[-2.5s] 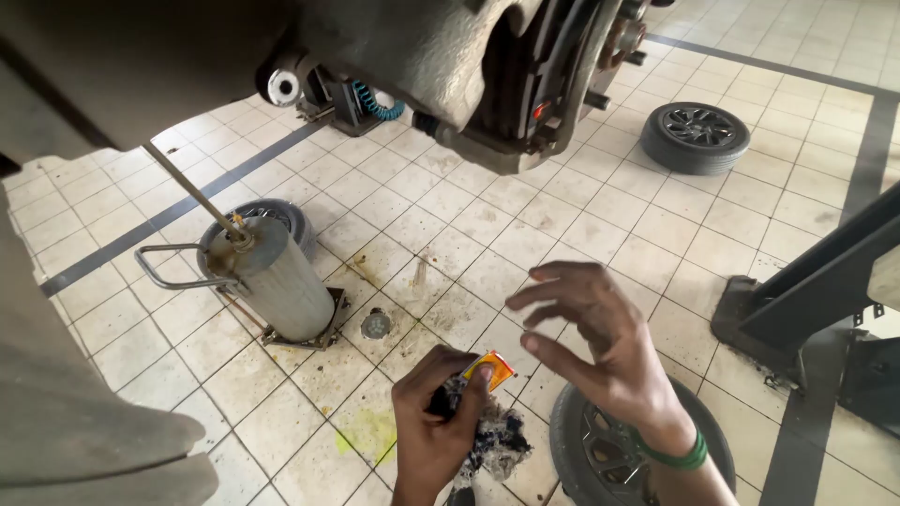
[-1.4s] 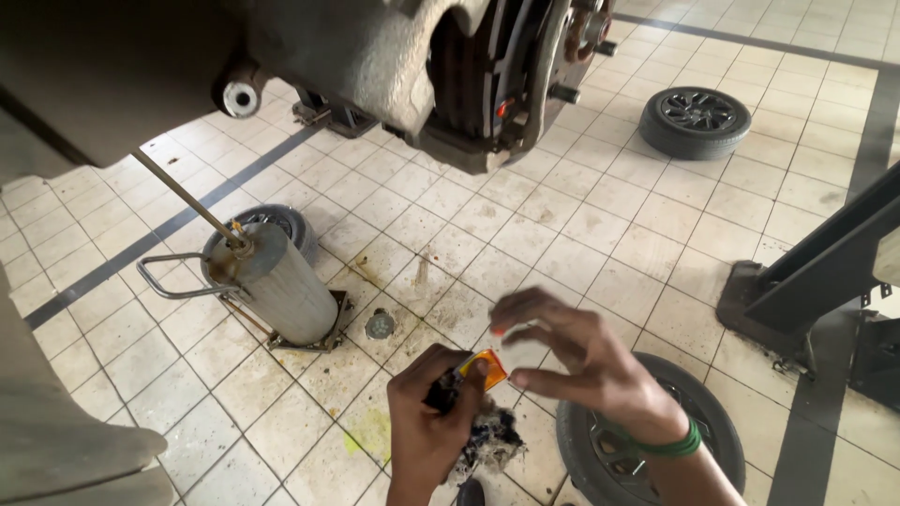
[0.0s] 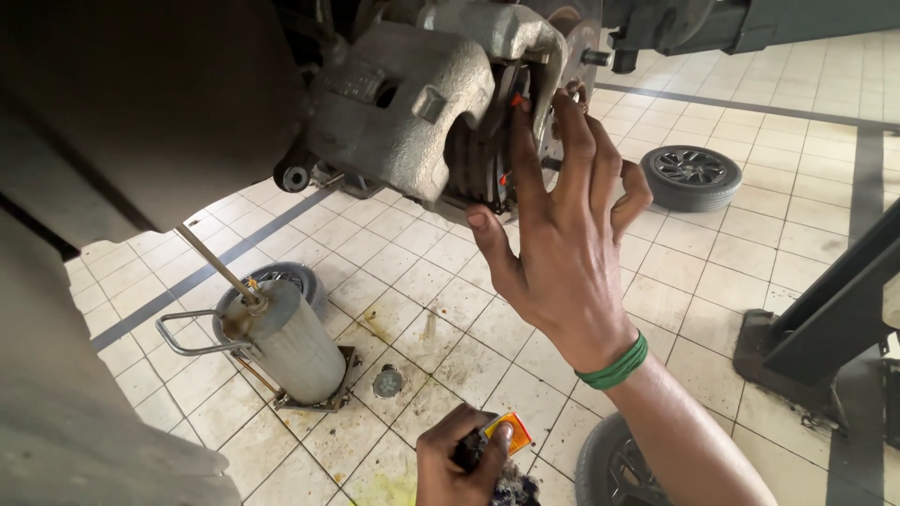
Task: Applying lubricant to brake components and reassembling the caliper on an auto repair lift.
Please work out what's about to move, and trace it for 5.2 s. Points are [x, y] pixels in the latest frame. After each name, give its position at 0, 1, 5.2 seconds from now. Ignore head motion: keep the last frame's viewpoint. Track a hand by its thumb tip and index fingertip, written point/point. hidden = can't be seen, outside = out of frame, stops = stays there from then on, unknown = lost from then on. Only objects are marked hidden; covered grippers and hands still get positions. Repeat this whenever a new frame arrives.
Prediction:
orange grease sachet: [509, 432] [469, 376] hidden
blue and white rag: [509, 485] [492, 437] [371, 81]
left hand: [501, 427]/[500, 431] [457, 381]/[460, 371] [321, 85]/[317, 21]
right hand: [466, 206]/[523, 118] [482, 465]/[478, 444] [447, 52]/[428, 37]

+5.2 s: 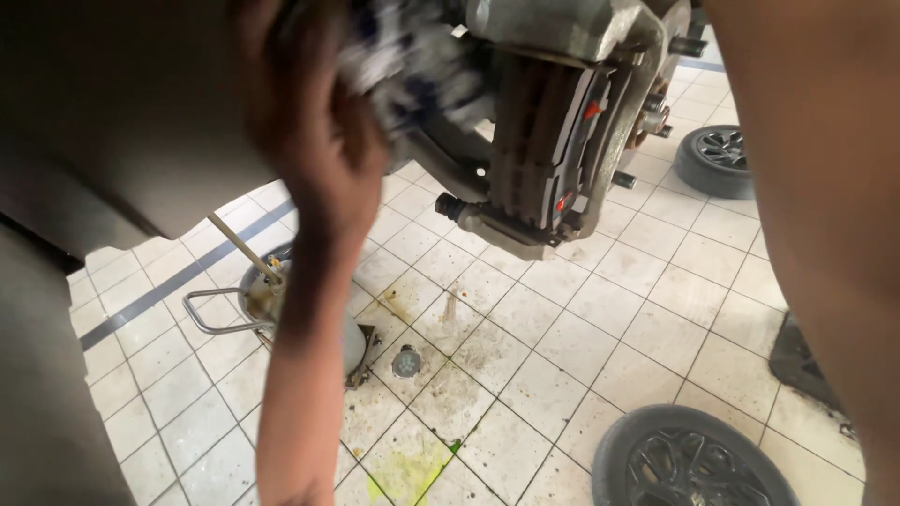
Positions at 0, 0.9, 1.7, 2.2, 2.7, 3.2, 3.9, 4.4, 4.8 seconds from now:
blue and white rag: [415, 70] [383, 130] [455, 142] [406, 179] [432, 109] [385, 125] [510, 365] [430, 348] [415, 130]
silver brake caliper: hidden outside hidden hidden outside outside [404, 162] [418, 167] [429, 202]
left hand: [356, 74]/outside [341, 108]/[359, 89] [436, 17]/[461, 9] [434, 40]/outside outside outside [520, 276]/[492, 261] [399, 302]/[383, 279] [389, 100]/[374, 75]
right hand: [505, 32]/[483, 14] [730, 64]/[721, 39] unknown

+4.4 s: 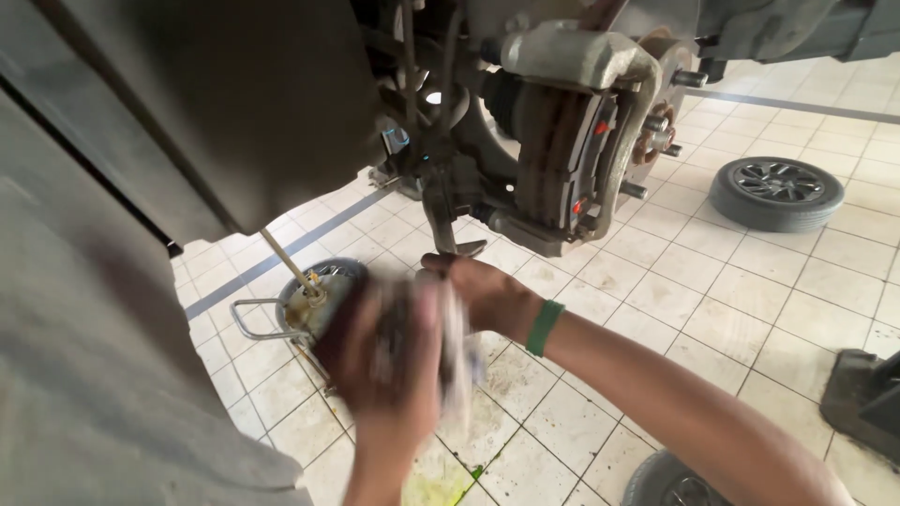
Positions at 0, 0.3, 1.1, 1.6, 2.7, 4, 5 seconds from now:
orange grease sachet: hidden hidden [434, 364] [495, 381] [480, 391] [499, 429] hidden
blue and white rag: [453, 358] [443, 169] [453, 251] [446, 257] [491, 460] [486, 498] hidden
silver brake caliper: [447, 200] [453, 231] [445, 176] [436, 182] [463, 193] [463, 193] [502, 195]
left hand: [427, 315]/[412, 296] [421, 143]/[410, 122] [449, 199]/[455, 178] [429, 171]/[423, 144] [479, 398]/[479, 398] [500, 427]/[491, 434] [471, 302]/[478, 294]
right hand: [422, 319]/[373, 326] [437, 358]/[427, 351] [458, 365]/[450, 349] [511, 384]/[511, 376] [503, 408]/[499, 389] [511, 432]/[507, 421] [528, 269]/[513, 197]

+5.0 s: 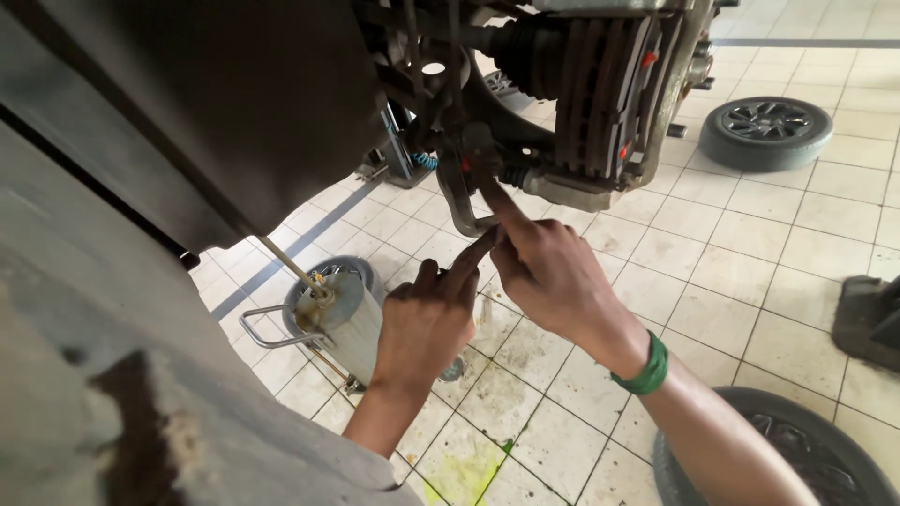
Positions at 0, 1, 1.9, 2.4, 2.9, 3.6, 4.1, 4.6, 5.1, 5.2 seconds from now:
orange grease sachet: hidden hidden hidden hidden hidden [439, 367] [427, 342] [533, 367] [589, 336] [591, 338]
blue and white rag: hidden hidden hidden hidden hidden [473, 417] [471, 387] [531, 409] [563, 384] [566, 388]
silver brake caliper: [468, 180] [452, 178] [449, 170] [439, 179] [438, 182] [415, 192] [415, 192] [415, 192] hidden hidden
left hand: [452, 292]/[459, 284] [446, 286]/[456, 262] [448, 300]/[440, 303] [445, 290]/[444, 286] [444, 305]/[444, 289] [426, 370]/[444, 351] [418, 349]/[442, 361] [518, 373]/[523, 363] [493, 163]/[393, 93] [510, 154]/[417, 83]
right hand: [503, 254]/[481, 181] [490, 276]/[459, 198] [462, 245]/[471, 184] [456, 252]/[449, 179] [498, 244]/[451, 192] [480, 426]/[470, 400] [489, 399]/[483, 390] [540, 385]/[529, 365] [601, 346]/[600, 342] [601, 349]/[600, 350]

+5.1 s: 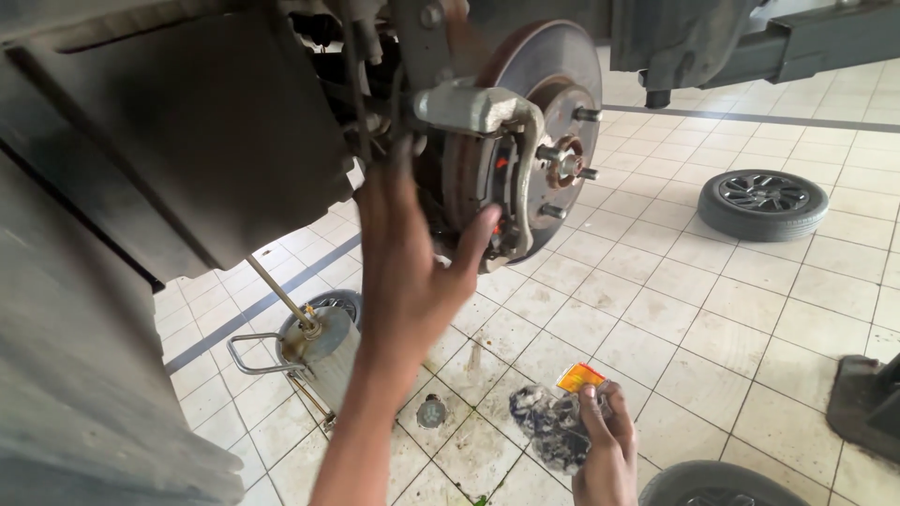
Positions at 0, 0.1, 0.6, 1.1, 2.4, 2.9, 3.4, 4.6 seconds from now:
orange grease sachet: [579, 378] [581, 381] [582, 252] [603, 247] [362, 341] [253, 257] hidden hidden
blue and white rag: [553, 426] [555, 430] [591, 343] [585, 344] [433, 426] [358, 345] [270, 249] [545, 50]
silver brake caliper: hidden hidden hidden hidden [412, 239] [354, 211] [225, 186] [278, 115]
left hand: [487, 209]/[403, 143] [504, 202]/[425, 136] [497, 201]/[450, 172] [502, 211]/[466, 182] [378, 261]/[406, 250] [272, 330]/[280, 333] [308, 179]/[309, 150] [249, 125]/[183, 95]
right hand: [591, 390]/[590, 386] [591, 392]/[591, 393] [598, 254]/[599, 255] [618, 248]/[616, 243] [437, 378]/[382, 350] [333, 283]/[345, 269] [219, 164]/[142, 105] outside

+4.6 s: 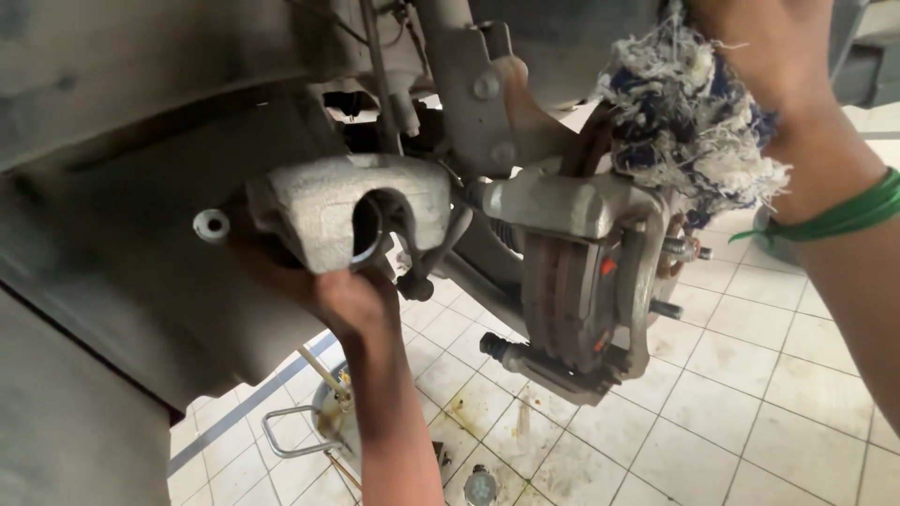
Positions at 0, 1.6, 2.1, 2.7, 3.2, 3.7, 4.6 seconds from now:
orange grease sachet: hidden hidden hidden [898, 107] [804, 113] [769, 90] outside
blue and white rag: [689, 126] [681, 130] [668, 142] [884, 384] [818, 407] [790, 380] outside
silver brake caliper: [345, 208] [404, 196] [426, 285] [458, 330] [501, 321] [531, 306] [540, 310]
left hand: [321, 246]/[240, 203] [374, 214]/[267, 150] [411, 297]/[342, 282] [347, 414]/[358, 388] [443, 201]/[448, 205] [465, 205]/[464, 216] [458, 343]/[416, 243]
right hand: [704, 9]/[696, 24] outside [632, 1]/outside [739, 340]/[813, 135] [691, 334]/[758, 154] [695, 289]/[712, 149] [752, 331]/[851, 174]

